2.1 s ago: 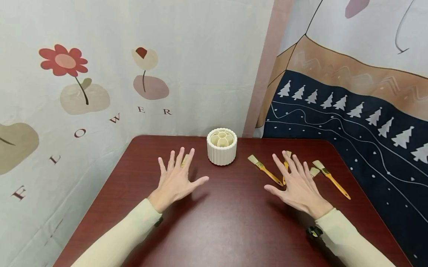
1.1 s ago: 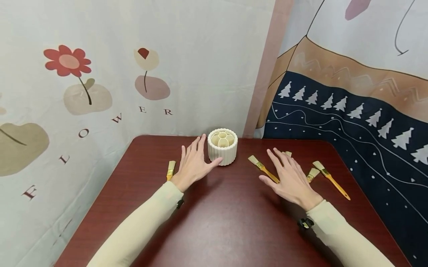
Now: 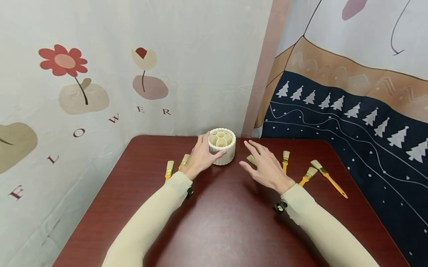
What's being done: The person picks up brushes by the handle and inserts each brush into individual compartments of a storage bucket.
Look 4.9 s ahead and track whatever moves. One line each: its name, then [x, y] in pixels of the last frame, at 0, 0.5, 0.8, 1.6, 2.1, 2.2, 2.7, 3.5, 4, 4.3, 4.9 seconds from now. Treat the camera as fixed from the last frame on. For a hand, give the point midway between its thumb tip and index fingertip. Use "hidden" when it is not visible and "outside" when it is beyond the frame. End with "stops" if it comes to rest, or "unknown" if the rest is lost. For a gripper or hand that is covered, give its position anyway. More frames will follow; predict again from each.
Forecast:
white ribbed storage bucket: [222, 146] [222, 147] [222, 150] [225, 160] [229, 169] [229, 170] stops
yellow-handled paintbrush: [252, 159] [252, 159] [252, 159] [252, 159] [252, 159] [252, 159] [252, 159] [252, 159] [252, 159] [252, 159] [257, 172]
left hand: [211, 141] [211, 142] [212, 145] [214, 156] [218, 166] [219, 167] [220, 168] [220, 167] [220, 169] [220, 170] [222, 166]
right hand: [237, 153] [228, 150] [227, 152] [232, 164] [238, 172] [238, 173] [239, 174] [245, 166] [254, 162] [254, 164] [253, 166]

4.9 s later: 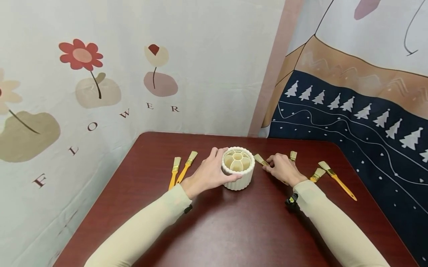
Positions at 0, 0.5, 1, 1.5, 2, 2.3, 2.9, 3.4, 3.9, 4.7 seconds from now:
yellow-handled paintbrush: [266, 165] [267, 164] [264, 162] [265, 160] [264, 156] [262, 154] [259, 151] [257, 149] [255, 152] [246, 153]
right hand: [260, 165] [261, 165] [258, 163] [260, 162] [258, 158] [256, 156] [253, 153] [250, 151] [248, 151] [240, 152]

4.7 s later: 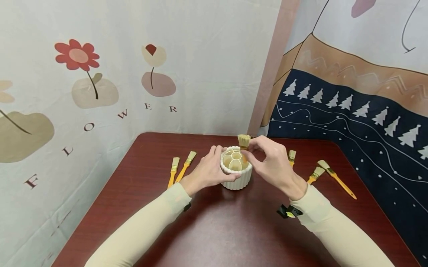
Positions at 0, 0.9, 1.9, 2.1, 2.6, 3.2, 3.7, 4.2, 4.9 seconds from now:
yellow-handled paintbrush: [245, 152] [237, 157] [235, 163] [234, 164] [232, 164] stops
right hand: [239, 151] [232, 156] [230, 166] [229, 168] [228, 169] [234, 164] [252, 159] [266, 156] [280, 161]

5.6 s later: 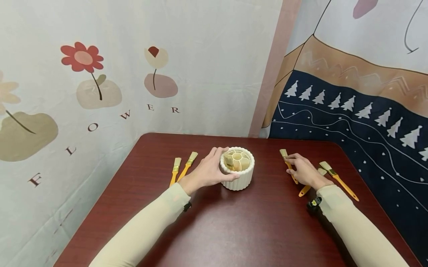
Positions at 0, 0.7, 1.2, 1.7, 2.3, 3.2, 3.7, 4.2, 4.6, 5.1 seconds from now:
yellow-handled paintbrush: [289, 165] [282, 162] [279, 160] [279, 155] [280, 153] [279, 151] [283, 152] [278, 155] [275, 157] [270, 165]
right hand: [281, 164] [275, 162] [274, 161] [273, 157] [273, 154] [269, 151] [268, 152] [265, 153] [261, 154] [256, 159]

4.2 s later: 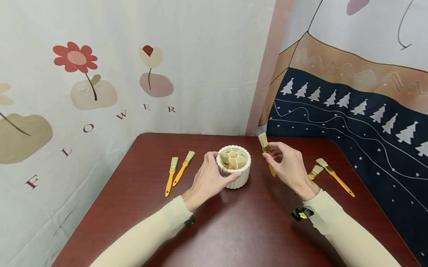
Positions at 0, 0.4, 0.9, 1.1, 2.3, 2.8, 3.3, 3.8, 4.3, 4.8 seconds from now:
yellow-handled paintbrush: [267, 154] [264, 155] [258, 158] [257, 158] [247, 159] [243, 158] [237, 161] [235, 164] [238, 165] [239, 165]
right hand: [260, 151] [256, 152] [252, 157] [251, 156] [243, 156] [240, 157] [234, 161] [232, 165] [235, 169] [236, 168]

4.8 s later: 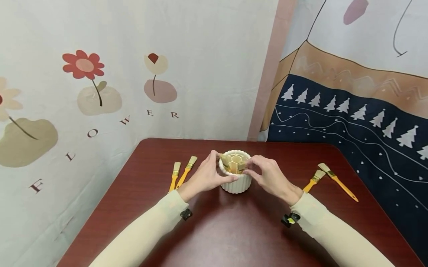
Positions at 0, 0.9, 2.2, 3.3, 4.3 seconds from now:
yellow-handled paintbrush: [242, 168] [234, 169] stops
right hand: [239, 172] [244, 169] [268, 168] [293, 169] [309, 181]

